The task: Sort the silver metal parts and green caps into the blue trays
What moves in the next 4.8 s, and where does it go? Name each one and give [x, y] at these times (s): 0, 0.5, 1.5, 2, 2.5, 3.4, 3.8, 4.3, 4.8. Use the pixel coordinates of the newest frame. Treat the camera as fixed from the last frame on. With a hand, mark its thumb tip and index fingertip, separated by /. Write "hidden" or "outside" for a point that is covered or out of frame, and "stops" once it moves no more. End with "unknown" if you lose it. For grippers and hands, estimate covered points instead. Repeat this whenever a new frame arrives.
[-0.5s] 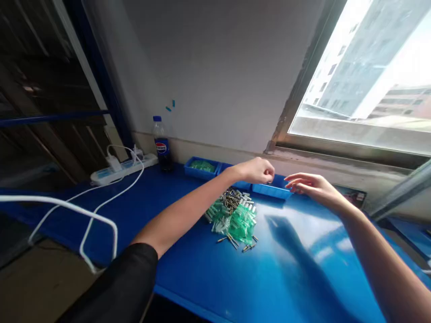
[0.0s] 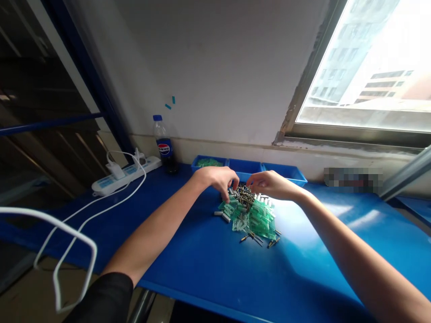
green plastic bag of parts: [232, 210] [238, 196] [240, 181] hidden hidden hidden hidden hidden hidden
green plastic bag of parts: [260, 216] [260, 216] [260, 216] [260, 216] [260, 216] [258, 206] [257, 201] [257, 200] [261, 193]
left hand: [226, 202]/[234, 191] [238, 192]/[238, 188] [238, 182]/[240, 175] [224, 167]/[222, 163] [225, 232]/[228, 208] [240, 191]/[237, 187] [241, 191]/[239, 188] [243, 191]/[241, 188] [244, 187]/[243, 185]
right hand: [253, 188]/[248, 190] [243, 194]/[243, 194] [247, 178]/[248, 179] [249, 183]/[250, 184] [264, 221]/[267, 204] [270, 203]/[264, 201] [264, 209]/[261, 199] [258, 208]/[260, 199] [266, 194]/[259, 188]

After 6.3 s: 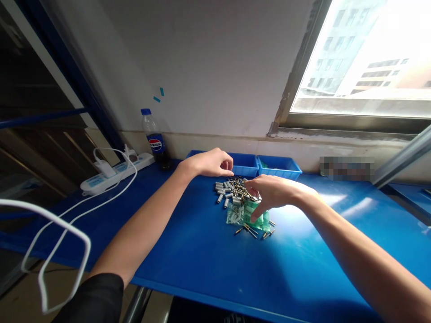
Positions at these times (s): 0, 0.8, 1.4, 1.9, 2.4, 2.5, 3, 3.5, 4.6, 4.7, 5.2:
green plastic bag of parts: [255, 214] [246, 179] [210, 155] hidden hidden hidden hidden hidden hidden hidden hidden
green plastic bag of parts: hidden [261, 213] [261, 213] [260, 209] [249, 180] [246, 178] [217, 154] [215, 158] hidden hidden hidden
pale translucent bag of parts: [235, 214] [235, 214] [235, 214] [235, 214] [235, 214] [235, 214] [235, 214] [235, 214] [240, 175] [241, 174] [231, 153]
left hand: [234, 175]/[229, 174] [244, 179]/[243, 178] [211, 151]/[208, 149] [234, 171]/[234, 167] [245, 179]/[241, 178] [246, 182]/[241, 181] [218, 155]/[214, 155] [214, 160]/[215, 161] [241, 162]/[237, 170] [242, 162]/[238, 170] [229, 154]/[225, 154]
right hand: [251, 218]/[253, 199] [253, 183]/[256, 173] [258, 206]/[264, 192] [257, 218]/[256, 199] [252, 184]/[253, 176] [250, 182]/[253, 173] [249, 178]/[255, 178] [249, 182]/[253, 181] [245, 177]/[249, 185] [246, 174]/[249, 182] [243, 168]/[241, 166]

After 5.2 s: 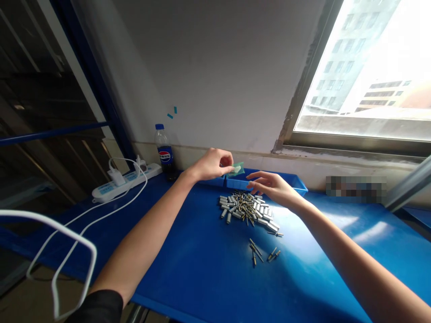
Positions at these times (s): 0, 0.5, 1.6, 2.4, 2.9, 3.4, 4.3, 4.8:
small bunch of metal pins: [256, 251] [256, 251] [256, 251] [256, 251] [262, 241] [264, 245] [261, 214] hidden
left hand: [235, 170]/[231, 169] [220, 175]/[222, 176] [235, 183]/[236, 183] [256, 256]/[263, 249] [253, 227]/[252, 229] [249, 218]/[248, 220] [256, 217]/[257, 213] [258, 230]/[258, 232]
right hand: [249, 184]/[246, 182] [248, 190]/[244, 189] [256, 203]/[254, 204] [281, 249]/[279, 229] [266, 237]/[272, 238] [264, 250]/[259, 246] [262, 213]/[261, 212] [285, 195]/[285, 183]

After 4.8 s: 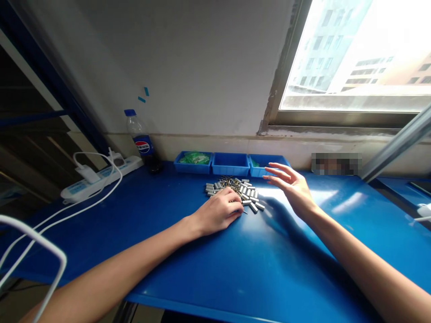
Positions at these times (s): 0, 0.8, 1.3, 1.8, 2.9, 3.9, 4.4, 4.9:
green plastic bag of parts: [255, 162] hidden hidden [239, 156] [196, 157] stops
left hand: [242, 213]/[243, 215] [246, 179]/[248, 175] [250, 178]/[254, 170] [232, 160]/[234, 161] [194, 170]/[200, 165] [223, 211]/[223, 211] [222, 206]/[222, 207] [233, 188]/[235, 188]
right hand: [268, 175]/[269, 164] [255, 165]/[256, 163] [257, 164]/[253, 159] [242, 156]/[239, 149] [206, 159]/[198, 158] [244, 198]/[244, 201] [247, 200]/[246, 205] [246, 191]/[245, 186]

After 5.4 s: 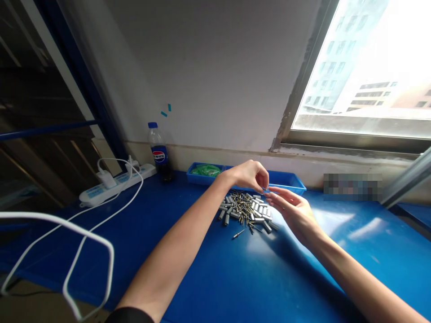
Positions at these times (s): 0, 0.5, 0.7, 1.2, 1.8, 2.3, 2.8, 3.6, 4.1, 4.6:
left hand: [264, 194]/[266, 191] [253, 211]/[251, 208] [246, 234]/[245, 225] [238, 229]/[246, 230] [248, 200]/[253, 201] [266, 197]/[263, 195] [268, 199]/[262, 197] [255, 203]/[254, 202] [254, 212]/[256, 213] [259, 223]/[258, 226]
right hand: [272, 195]/[269, 189] [274, 194]/[271, 190] [276, 194]/[272, 188] [277, 190]/[274, 190] [283, 190]/[280, 184] [271, 198]/[268, 195] [272, 196]/[269, 192] [278, 191]/[273, 193] [280, 190]/[281, 175] [281, 195]/[276, 192]

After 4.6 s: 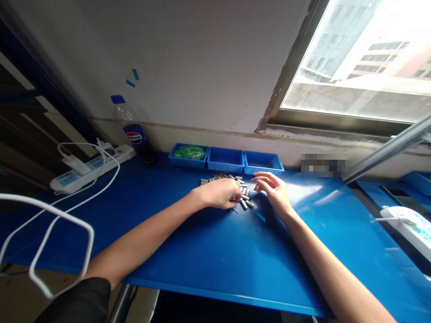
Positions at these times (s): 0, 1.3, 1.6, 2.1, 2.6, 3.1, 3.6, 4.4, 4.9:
left hand: [235, 204]/[234, 207] [240, 192]/[239, 187] [228, 201]/[232, 203] [231, 204]/[233, 206] [234, 184]/[237, 186] [232, 188]/[233, 189] [229, 207]/[229, 210] [229, 198]/[229, 200] [226, 198]/[227, 199]
right hand: [257, 180]/[254, 176] [252, 183]/[249, 180] [262, 178]/[263, 163] [260, 179]/[259, 170] [248, 189]/[245, 183] [252, 183]/[249, 182] [255, 181]/[251, 176] [254, 183]/[250, 181] [252, 183]/[249, 182]

